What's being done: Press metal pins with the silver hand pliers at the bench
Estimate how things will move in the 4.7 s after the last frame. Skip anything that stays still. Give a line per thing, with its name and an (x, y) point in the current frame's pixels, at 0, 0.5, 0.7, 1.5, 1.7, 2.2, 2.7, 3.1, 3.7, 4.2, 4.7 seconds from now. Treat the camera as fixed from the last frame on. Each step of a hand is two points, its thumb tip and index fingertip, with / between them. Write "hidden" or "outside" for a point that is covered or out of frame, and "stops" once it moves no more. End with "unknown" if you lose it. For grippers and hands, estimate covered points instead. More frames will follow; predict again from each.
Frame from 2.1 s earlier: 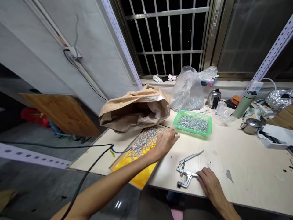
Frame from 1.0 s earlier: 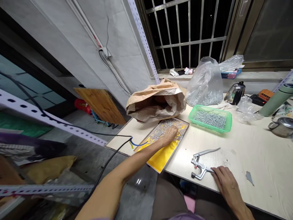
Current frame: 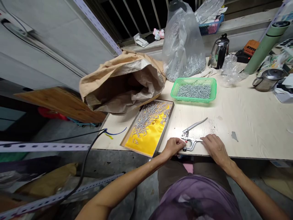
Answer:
silver hand pliers: (193, 140) (192, 142) (192, 142) (198, 139) (200, 139) (202, 139) (191, 140) (189, 138) (187, 135) (187, 139) (190, 139)
small metal pin: (186, 143) (186, 145) (185, 145) hidden hidden hidden hidden hidden (177, 102) hidden hidden
left hand: (186, 143)/(185, 146) (188, 147)/(183, 150) (188, 147)/(183, 151) (197, 145)/(199, 134) (199, 145)/(202, 130) (203, 141)/(200, 140) (212, 159)/(211, 144) (213, 161)/(211, 148) (190, 135)/(194, 131) (158, 116)/(158, 118) (159, 115)/(161, 117)
right hand: (203, 140)/(201, 139) (199, 145)/(195, 125) (199, 144)/(195, 125) (201, 143)/(199, 132) (207, 145)/(203, 130) (207, 139)/(206, 143) (204, 130)/(205, 127) (185, 140)/(184, 140) (178, 104)/(173, 101) (197, 121)/(193, 116) (200, 144)/(196, 140)

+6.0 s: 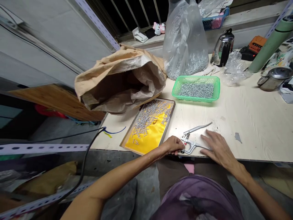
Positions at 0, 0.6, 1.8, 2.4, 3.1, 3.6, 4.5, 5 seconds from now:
silver hand pliers: (193, 143) (192, 143) (201, 137) (190, 135) (195, 134) (193, 135) (191, 136) (193, 135)
left hand: (185, 147)/(182, 149) (186, 147)/(183, 150) (202, 139)/(201, 138) (205, 143)/(207, 135) (214, 153)/(216, 140) (217, 153)/(216, 141) (208, 149)/(211, 147) (194, 138)/(193, 139)
right hand: (202, 147)/(201, 136) (203, 146)/(198, 130) (205, 137)/(206, 139) (209, 139)/(206, 126) unknown

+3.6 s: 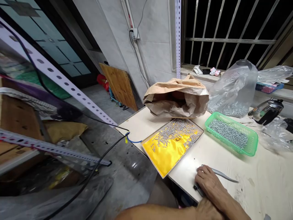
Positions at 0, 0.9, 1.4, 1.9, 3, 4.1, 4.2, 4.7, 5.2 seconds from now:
silver hand pliers: (208, 178) (207, 180) (213, 181) (209, 181) (209, 182) (209, 183) (208, 182) (208, 182) (207, 187)
small metal pin: hidden hidden hidden hidden hidden (201, 175) (202, 176) (199, 178) (197, 184)
left hand: outside/(233, 207) (224, 213)/(228, 212) (214, 186)/(210, 186) (194, 173)/(192, 171) (188, 138)/(186, 140) (203, 179)/(199, 175) (203, 179)/(198, 176) (198, 179)/(196, 178) (198, 189)/(194, 186)
right hand: (197, 180)/(195, 180) (230, 179)/(224, 170) (228, 193)/(227, 178) (226, 207)/(223, 196) (225, 207)/(225, 198) (226, 207)/(223, 199) (226, 207)/(224, 198) (225, 206)/(222, 197) (214, 204)/(221, 180)

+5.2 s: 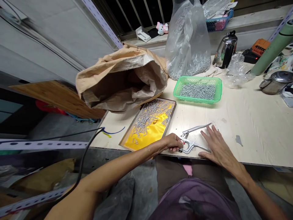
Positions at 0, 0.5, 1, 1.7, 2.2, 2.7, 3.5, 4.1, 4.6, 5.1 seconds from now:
silver hand pliers: (191, 143) (191, 145) (191, 145) (201, 142) (201, 137) (187, 138) (186, 141) stops
small metal pin: hidden hidden hidden hidden hidden hidden hidden hidden (154, 128) (147, 131)
left hand: (185, 148)/(180, 148) (187, 151)/(179, 151) (185, 147)/(180, 149) (204, 148)/(204, 138) (203, 140)/(202, 135) (209, 156)/(209, 145) (169, 126)/(173, 125) (162, 121)/(162, 124) (152, 128)/(155, 131) (145, 132)/(148, 134)
right hand: (199, 150)/(200, 132) (201, 147)/(196, 130) (202, 144)/(195, 134) (208, 146)/(203, 135) (207, 139)/(204, 134) (198, 123)/(195, 123) (190, 93)/(186, 92) (199, 131)/(196, 130) (155, 130)/(154, 129) (148, 132)/(149, 131)

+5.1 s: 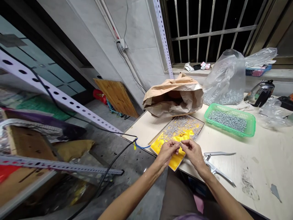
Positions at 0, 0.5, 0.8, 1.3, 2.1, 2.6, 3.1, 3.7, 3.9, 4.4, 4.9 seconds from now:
silver hand pliers: (212, 167) (214, 166) (212, 168) (213, 169) (210, 170) (212, 170) (222, 173) (219, 168) (211, 168) (210, 169) (211, 172)
small metal pin: (180, 142) (199, 158) (205, 165) (204, 168) (203, 170) hidden hidden hidden hidden hidden hidden
left hand: (181, 142)/(178, 145) (201, 159)/(198, 159) (206, 165)/(202, 168) (205, 170)/(200, 173) (207, 173)/(199, 175) (208, 170)/(207, 169) (216, 175)/(224, 168) (223, 178)/(225, 171) (231, 197)/(235, 185) (230, 205)/(230, 191) (181, 142)/(182, 145)
right hand: (181, 143)/(180, 143) (219, 162)/(212, 157) (233, 180)/(226, 173) (233, 182)/(225, 179) (222, 179)/(222, 157) (222, 178)/(222, 165) (225, 185)/(228, 170) (227, 179)/(228, 166) (231, 164)/(228, 157) (201, 171)/(202, 173) (229, 125)/(227, 121)

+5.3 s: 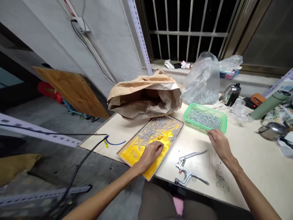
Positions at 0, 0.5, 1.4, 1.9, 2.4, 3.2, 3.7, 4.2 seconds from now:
silver hand pliers: (188, 173) (188, 172) (189, 171) (188, 170) (196, 169) (197, 155) (187, 157) (187, 157)
left hand: (162, 147)/(163, 149) (182, 172)/(178, 174) (182, 175)/(177, 178) (181, 174)/(175, 181) (194, 175)/(200, 162) (198, 161)/(199, 155) (208, 187)/(207, 173) (166, 143)/(168, 144)
right hand: (208, 134)/(204, 132) (199, 176)/(195, 173) (197, 177)/(196, 154) (198, 174)/(197, 160) (199, 177)/(197, 159) (202, 162)/(202, 153) (196, 146)/(194, 146) (178, 154)/(176, 157)

